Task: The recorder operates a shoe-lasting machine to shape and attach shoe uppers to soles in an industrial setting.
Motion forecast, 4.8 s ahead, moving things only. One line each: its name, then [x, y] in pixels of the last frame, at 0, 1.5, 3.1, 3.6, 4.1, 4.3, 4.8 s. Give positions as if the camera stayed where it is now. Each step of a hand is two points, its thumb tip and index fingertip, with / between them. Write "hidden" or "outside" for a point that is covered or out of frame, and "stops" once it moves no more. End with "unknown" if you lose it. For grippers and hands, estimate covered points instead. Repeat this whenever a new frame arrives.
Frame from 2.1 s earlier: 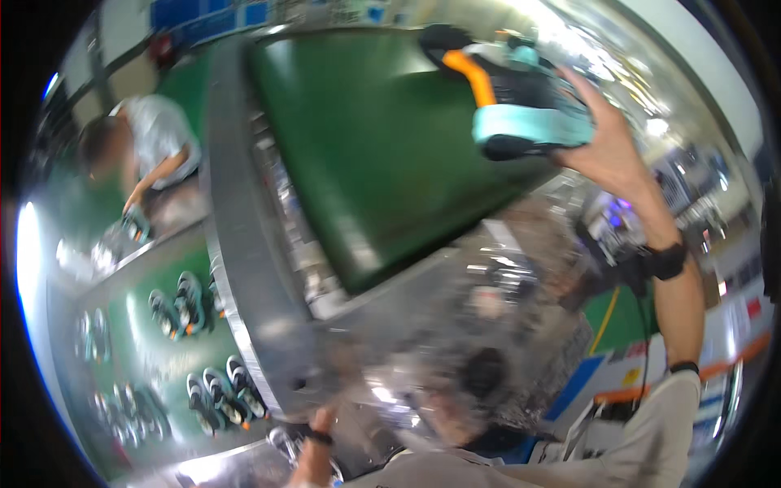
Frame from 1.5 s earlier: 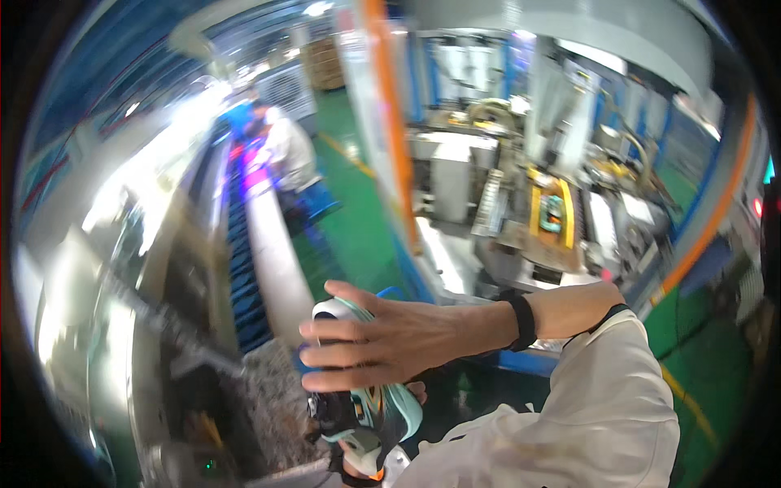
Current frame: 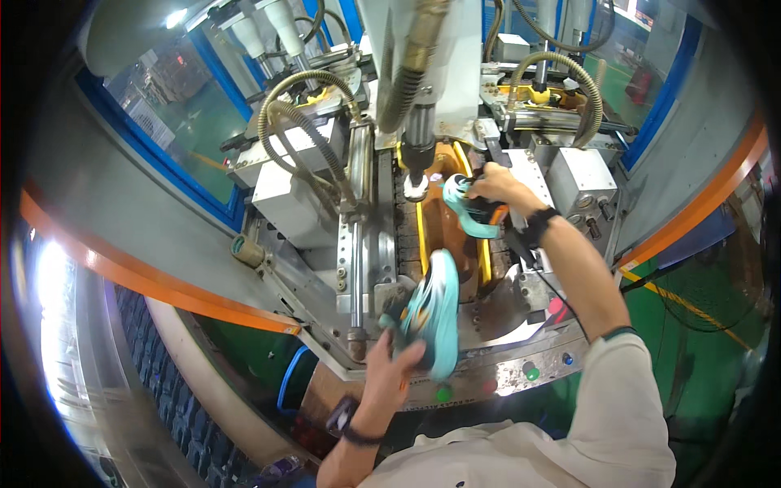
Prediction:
black and turquoise sneaker: [471, 205] [448, 206] hidden hidden hidden hidden hidden
black and turquoise sneaker: [427, 314] outside outside stops
black and turquoise sneaker: hidden hidden hidden hidden hidden outside [566, 296]
left hand: [417, 345]/[409, 325] outside outside outside outside outside [461, 292]/[434, 274]
right hand: [473, 195]/[485, 182] [415, 383]/[407, 372] unknown

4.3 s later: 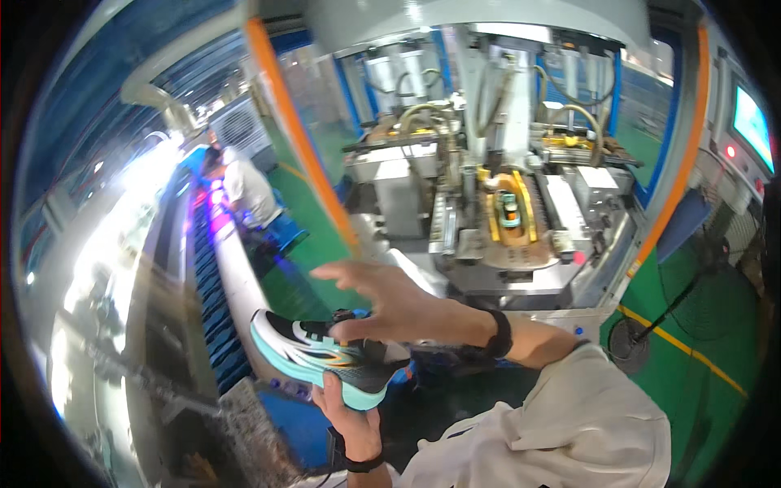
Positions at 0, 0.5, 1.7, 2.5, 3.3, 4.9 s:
black and turquoise sneaker: [322, 356] [571, 218] [505, 200] [513, 191] [513, 191] hidden
black and turquoise sneaker: [509, 210] [509, 210] [382, 296] [411, 339] outside hidden
left hand: [329, 373]/[326, 357] [509, 223]/[494, 222] [379, 321]/[374, 318] [404, 360]/[403, 355] outside outside
right hand: [339, 344]/[321, 289] [569, 238]/[571, 226] [504, 200]/[512, 189] [459, 338]/[456, 332] [381, 301]/[377, 297] [122, 433]/[87, 419]

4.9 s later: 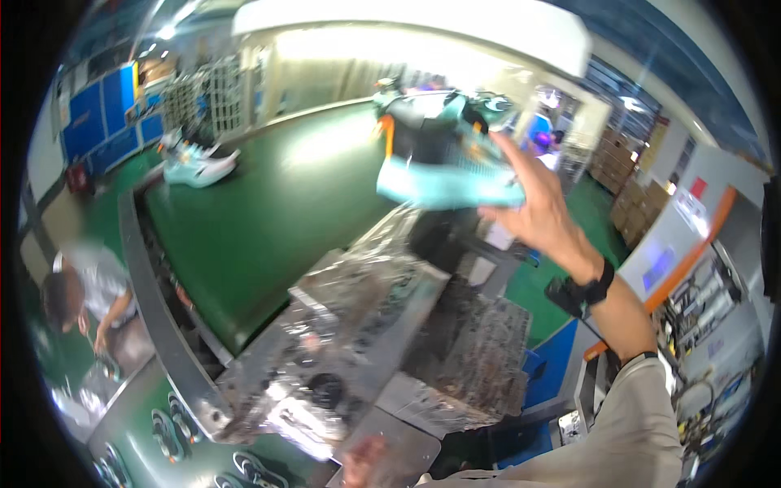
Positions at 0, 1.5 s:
left hand: [349, 453]/[363, 442] [639, 440]/[640, 423]

